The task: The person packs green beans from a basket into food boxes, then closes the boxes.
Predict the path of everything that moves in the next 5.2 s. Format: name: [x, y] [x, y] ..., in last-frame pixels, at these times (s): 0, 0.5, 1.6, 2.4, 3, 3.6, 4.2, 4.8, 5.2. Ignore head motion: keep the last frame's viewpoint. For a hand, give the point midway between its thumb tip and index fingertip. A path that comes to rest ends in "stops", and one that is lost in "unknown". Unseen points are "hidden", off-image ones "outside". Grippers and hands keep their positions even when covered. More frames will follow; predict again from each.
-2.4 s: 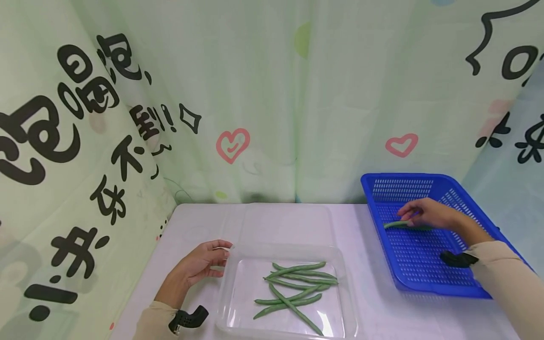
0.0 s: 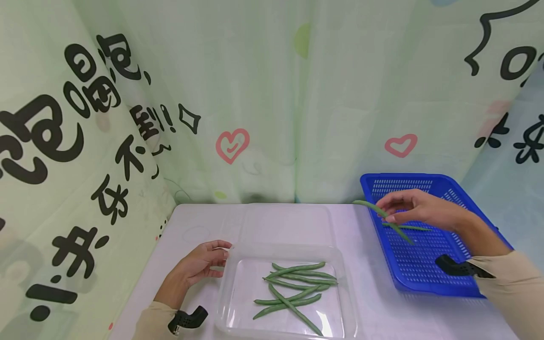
green bean: [385, 215] [371, 221] [335, 246] [304, 303] stops
right hand: [388, 214] [373, 219] [337, 244] [327, 242] [367, 215] [388, 209] [397, 213] [402, 222] [404, 225]

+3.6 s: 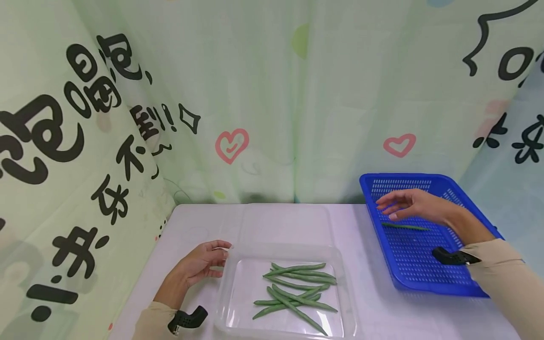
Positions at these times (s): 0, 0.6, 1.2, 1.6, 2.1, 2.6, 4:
green bean: [405, 227] [405, 227] [405, 227] [407, 230] [410, 230] [412, 222] [374, 219]
right hand: [388, 210] [397, 213] [402, 223] [404, 225] [404, 226] [410, 222] [374, 216]

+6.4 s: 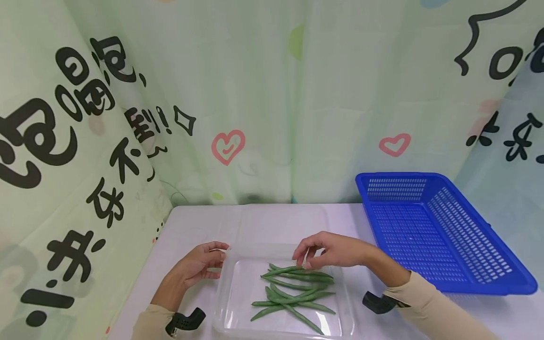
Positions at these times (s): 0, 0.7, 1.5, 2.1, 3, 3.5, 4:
translucent plastic box lid: [281, 230] [281, 230] [281, 230] [279, 217] [280, 211] [276, 220] [275, 236]
left hand: [236, 250] [233, 235] [233, 217] [229, 209] [228, 207] [231, 219] [229, 223]
right hand: [306, 261] [328, 211] [341, 217] [338, 211] [338, 206] [338, 208] [336, 211]

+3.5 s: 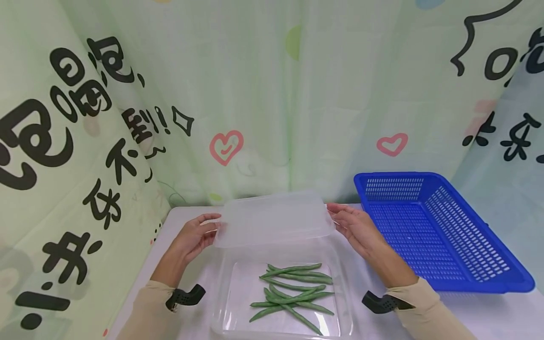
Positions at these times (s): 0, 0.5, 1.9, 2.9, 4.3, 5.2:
translucent plastic box lid: [275, 220] [274, 237] [279, 283] [281, 286] stops
left hand: [230, 219] [228, 224] [232, 248] [236, 251] [235, 250] [229, 269]
right hand: [337, 208] [335, 211] [336, 244] [334, 246] [333, 247] [341, 268]

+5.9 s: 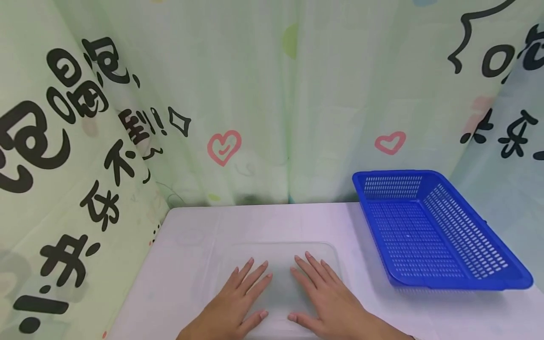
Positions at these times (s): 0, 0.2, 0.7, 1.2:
left hand: [276, 288] [280, 292] [285, 291] [270, 270]
right hand: [297, 289] [296, 291] [295, 289] [310, 262]

